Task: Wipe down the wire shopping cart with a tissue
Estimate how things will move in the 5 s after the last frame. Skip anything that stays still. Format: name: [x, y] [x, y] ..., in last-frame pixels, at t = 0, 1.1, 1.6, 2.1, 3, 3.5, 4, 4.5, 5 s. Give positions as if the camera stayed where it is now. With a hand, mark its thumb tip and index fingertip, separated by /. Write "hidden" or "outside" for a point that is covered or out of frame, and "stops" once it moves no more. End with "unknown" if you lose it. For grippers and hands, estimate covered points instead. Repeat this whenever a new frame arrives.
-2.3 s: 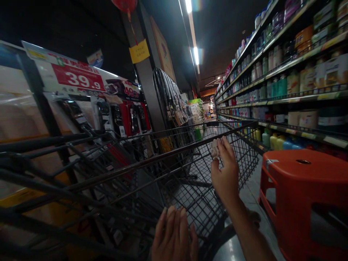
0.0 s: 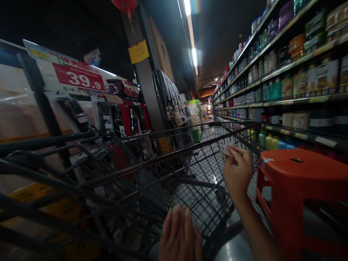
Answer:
crumpled white tissue: [226, 152] [211, 188] [196, 196] [201, 193] [198, 179] [211, 188] [199, 180] [215, 195] [196, 183]
black wire shopping cart: [159, 185] [171, 177] [172, 175] [172, 176] [170, 178] [171, 179] stops
left hand: [191, 224]/[191, 213] [190, 219]/[185, 208] [191, 222]/[192, 210] unknown
right hand: [230, 156]/[224, 148] [210, 194]/[207, 187] [200, 204]/[197, 199] [203, 199]/[197, 195] [200, 190]/[195, 182] [212, 193]/[208, 197] [201, 189]/[195, 178] [215, 197]/[209, 198] [199, 191]/[194, 184]

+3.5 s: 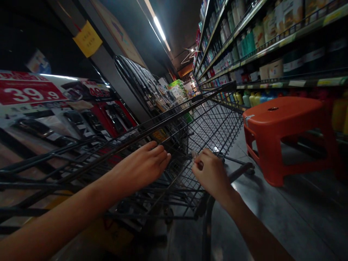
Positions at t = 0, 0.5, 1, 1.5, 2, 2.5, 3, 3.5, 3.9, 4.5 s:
crumpled white tissue: [195, 157] [182, 154] [202, 162] [181, 158] [194, 161] [180, 167] [200, 177] [190, 159] [201, 170] [203, 159]
left hand: [165, 160]/[168, 159] [165, 162]/[167, 162] [164, 162]/[164, 162] [164, 162]/[164, 162] [164, 162]/[164, 162] [164, 163]/[165, 161] [164, 163]/[164, 161] [163, 163]/[164, 161] [164, 164]/[164, 162] [179, 170]/[179, 161]
right hand: [198, 161]/[194, 165] [185, 161]/[178, 153] [203, 163]/[198, 166] [185, 163]/[179, 159] [192, 162]/[191, 162] [181, 172]/[175, 167] [201, 178]/[197, 181] [188, 164]/[185, 162] [200, 171]/[197, 173] [202, 164]/[200, 163]

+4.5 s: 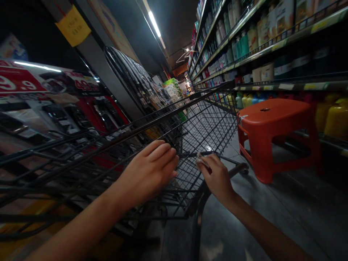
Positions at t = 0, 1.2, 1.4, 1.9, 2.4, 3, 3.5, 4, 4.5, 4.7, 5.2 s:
crumpled white tissue: [200, 158] [209, 160] [204, 157] [197, 153] [211, 162] [204, 145] [210, 155] [217, 150] [212, 150] [212, 150] [214, 152]
black wire shopping cart: [150, 161] [157, 156] [157, 156] [156, 158] [155, 162] [156, 165] [157, 165] [155, 167] [157, 166] [156, 165] [154, 165]
left hand: [176, 169]/[176, 160] [180, 154]/[176, 161] [180, 155]/[176, 161] [181, 156]/[176, 161] stops
right hand: [199, 163]/[196, 162] [209, 161]/[206, 161] [202, 156]/[200, 158] [196, 151]/[195, 154] [211, 164]/[210, 167] [202, 145]/[202, 147] [210, 155]/[209, 159] [217, 151]/[215, 153] [211, 149]/[208, 150] [213, 151]/[209, 152] [214, 152]/[209, 153]

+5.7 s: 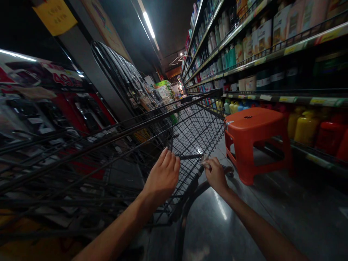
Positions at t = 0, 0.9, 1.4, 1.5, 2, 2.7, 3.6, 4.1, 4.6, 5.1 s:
crumpled white tissue: [204, 162] [198, 166] [202, 164] [203, 164] [207, 161] [216, 160] [184, 198] [206, 172] [217, 157] [226, 145]
black wire shopping cart: [138, 170] [143, 166] [141, 170] [141, 170] [144, 169] [146, 169] [145, 173] [147, 170] [152, 164] [150, 163]
left hand: [177, 169]/[178, 157] [178, 162]/[181, 155] [179, 164]/[181, 156] stops
right hand: [206, 164]/[203, 165] [197, 165]/[195, 164] [181, 194]/[173, 192] [183, 191]/[175, 191] [209, 163]/[204, 160] [216, 159]/[212, 157] [191, 203]/[183, 203] [211, 172]/[208, 170] unknown

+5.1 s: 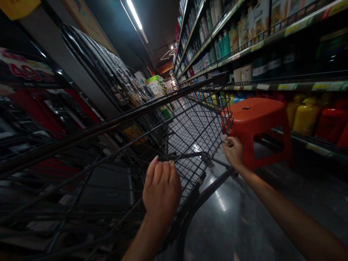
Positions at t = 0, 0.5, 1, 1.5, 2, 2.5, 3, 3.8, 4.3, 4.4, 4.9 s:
crumpled white tissue: [225, 139] [209, 175] [219, 123] [213, 123] [178, 164] [175, 128] [199, 155] [189, 146] [207, 138] [206, 125] [195, 112]
black wire shopping cart: [135, 170] [132, 176] [131, 180] [132, 176] [130, 179] [128, 182] [128, 182] [133, 184] [134, 184] [135, 183] [120, 176]
left hand: [174, 169]/[175, 163] [173, 169]/[176, 163] [173, 171]/[175, 164] [173, 171]/[176, 165] [174, 171]/[175, 167] [173, 172]/[175, 165] [174, 173]/[175, 166] [174, 175]/[176, 167] [169, 180]/[176, 168] [167, 184]/[177, 171] [160, 156]/[155, 138]
right hand: [224, 143]/[224, 141] [209, 177]/[204, 174] [221, 127]/[216, 119] [212, 128]/[206, 124] [181, 167]/[173, 167] [185, 131]/[169, 126] [206, 157]/[196, 158] [194, 149]/[182, 146] [213, 142]/[203, 138] [212, 130]/[203, 127] [202, 117]/[190, 114]

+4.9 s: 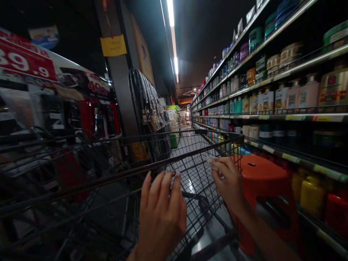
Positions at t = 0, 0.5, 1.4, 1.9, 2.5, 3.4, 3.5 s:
crumpled white tissue: [212, 162] [205, 160] [229, 150] [204, 163] [213, 167] [205, 197] [206, 201]
black wire shopping cart: [149, 201] [144, 197] [140, 198] [141, 199] [142, 199] [149, 197] [148, 199]
left hand: [181, 194]/[181, 177] [180, 191]/[180, 171] stops
right hand: [216, 167]/[207, 163] [208, 164]/[201, 163] [227, 153]/[225, 151] [205, 167]/[201, 166] [217, 174]/[212, 170] [208, 199]/[203, 201] [209, 199]/[205, 201]

